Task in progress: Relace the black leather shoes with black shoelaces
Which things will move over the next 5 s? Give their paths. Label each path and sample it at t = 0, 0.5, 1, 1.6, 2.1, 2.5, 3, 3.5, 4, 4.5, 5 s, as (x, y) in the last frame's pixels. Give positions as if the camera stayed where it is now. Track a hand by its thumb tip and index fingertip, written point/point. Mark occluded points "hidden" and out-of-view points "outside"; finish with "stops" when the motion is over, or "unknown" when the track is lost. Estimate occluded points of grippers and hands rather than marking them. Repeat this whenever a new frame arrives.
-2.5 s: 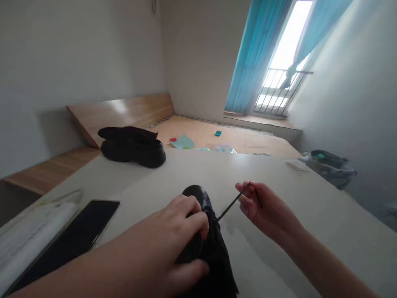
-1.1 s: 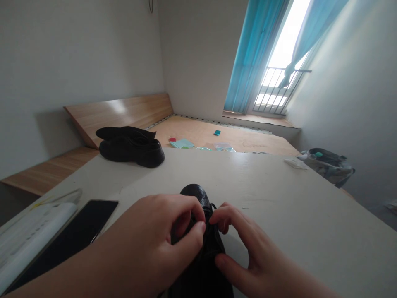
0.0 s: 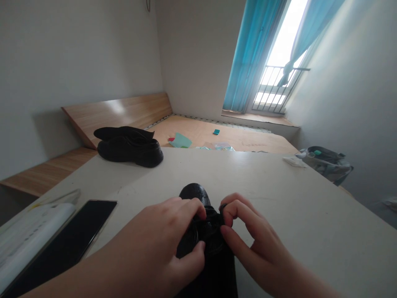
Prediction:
black leather shoe: (210, 248) (209, 246) (209, 248) (209, 248) (201, 250) (203, 252) (202, 249) stops
black shoelace: (215, 220) (224, 230) (225, 228) (211, 230) (210, 223) (209, 216) (224, 204) (228, 241) (210, 217) (192, 196) (197, 214)
left hand: (200, 243)/(202, 228) (201, 244)/(198, 231) (203, 245)/(198, 229) (208, 247)/(201, 239) unknown
right hand: (224, 227)/(232, 235) (241, 210)/(237, 205) (252, 203)/(239, 180) outside (217, 221)/(222, 227) (221, 211)/(225, 215) (255, 195)/(254, 206) (308, 279)/(291, 293) (218, 213)/(210, 213) (215, 214)/(212, 214) (223, 204)/(218, 206)

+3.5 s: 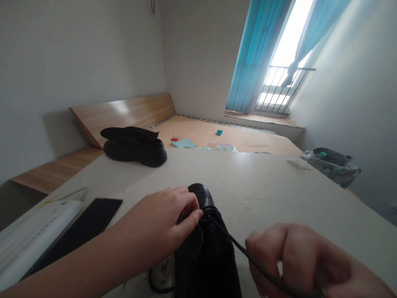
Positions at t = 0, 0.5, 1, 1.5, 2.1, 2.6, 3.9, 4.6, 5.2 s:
black shoelace: (233, 240) (214, 217) (198, 195) (201, 214) (216, 212) (213, 206) (204, 208) (210, 171) (199, 171)
left hand: (202, 210)/(195, 220) (213, 211)/(205, 226) (184, 199)/(190, 195) (191, 211)/(191, 215) (206, 210)/(201, 224) (192, 170)/(188, 194) (182, 217)/(176, 228) (179, 159)/(188, 170) (175, 149)/(183, 162)
right hand: (314, 279)/(296, 292) (222, 212)/(214, 212) (219, 213)/(216, 214) (227, 204)/(222, 206) (242, 190)/(242, 212) (265, 182)/(257, 200) (221, 225)/(230, 241) (240, 195)/(233, 203) (227, 218)/(222, 229)

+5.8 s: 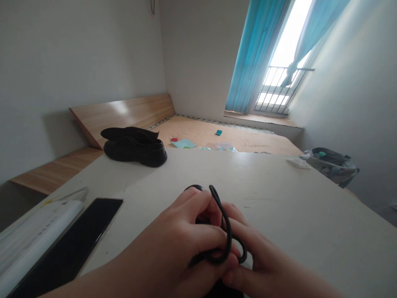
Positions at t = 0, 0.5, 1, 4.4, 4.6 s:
black leather shoe: (208, 248) (196, 207) (217, 249) (217, 243) (216, 245)
black shoelace: (227, 232) (237, 253) (261, 192) (246, 236) (246, 236)
black insole: hidden hidden hidden (251, 145) (221, 186)
left hand: (230, 251)/(231, 266) (237, 288)/(254, 268) (208, 268)/(227, 218) (217, 260)/(221, 237) (210, 268)/(216, 236)
right hand: (215, 281)/(200, 218) outside/(208, 242) (264, 177)/(267, 193) (306, 110)/(314, 136) (229, 199)/(232, 215)

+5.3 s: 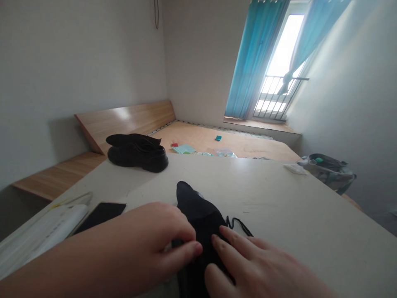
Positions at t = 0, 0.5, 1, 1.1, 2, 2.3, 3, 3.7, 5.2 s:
black leather shoe: (195, 265) (191, 258) (188, 259) (187, 259) (188, 260) (188, 265) stops
black shoelace: (238, 225) (238, 225) (238, 225) (238, 227) (246, 241) (234, 221) (215, 185) (221, 193) (209, 190)
black insole: (208, 232) (206, 228) (205, 225) (204, 224) (218, 249) stops
left hand: (198, 252)/(179, 268) (202, 229)/(184, 241) (200, 221)/(192, 229) (200, 220)/(192, 228) (200, 218)/(184, 220) (203, 223)/(192, 226) (202, 221)/(192, 230) stops

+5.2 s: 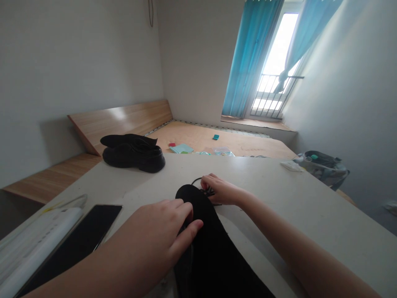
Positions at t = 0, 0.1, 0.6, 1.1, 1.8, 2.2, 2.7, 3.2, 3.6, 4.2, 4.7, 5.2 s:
black leather shoe: (185, 267) (186, 267) (186, 267) (183, 265) (183, 267) (184, 268) (185, 264) (183, 264) (183, 264) (184, 268) (200, 268) (198, 227)
black shoelace: (207, 189) (205, 188) (213, 190) (231, 169) (182, 232) (186, 226) (192, 220) (189, 222) (193, 232) (201, 249) (207, 265) (197, 211)
black insole: (216, 248) (216, 248) (216, 248) (216, 248) (197, 212) (195, 208) (198, 230) (194, 217) (194, 216) (197, 218) (223, 241) (196, 188)
left hand: (201, 219)/(190, 230) (200, 219)/(190, 231) (200, 220)/(189, 232) (187, 223)/(181, 238) (184, 228)/(180, 239) (184, 224)/(180, 235) (184, 218)/(180, 236) (184, 218)/(172, 239) (182, 216)/(172, 235) (178, 229)/(185, 238) (179, 239)/(186, 246) (169, 203)/(174, 204)
right hand: (204, 201)/(202, 191) (203, 200)/(200, 182) (204, 192)/(206, 189) (215, 152)/(220, 161) (205, 276)/(196, 257) (195, 265)/(196, 268) (212, 230)/(208, 234) (204, 239)/(199, 245) (190, 269)/(186, 246) (201, 262)/(189, 259) (229, 185)/(211, 184) (229, 234)/(235, 194)

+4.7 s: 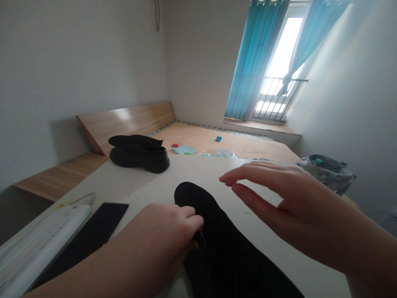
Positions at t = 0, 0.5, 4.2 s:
black leather shoe: (208, 265) (204, 226) (115, 175)
black shoelace: (214, 263) (203, 211) hidden
black insole: (230, 240) (203, 189) (108, 153)
black leather shoe: (140, 158) (140, 158) (213, 250)
black insole: (135, 141) (135, 141) (213, 215)
left hand: (187, 237)/(193, 244) (176, 202)/(181, 204) (233, 282)/(215, 236)
right hand: (237, 186)/(220, 185) (235, 234)/(240, 195) (256, 281)/(238, 242)

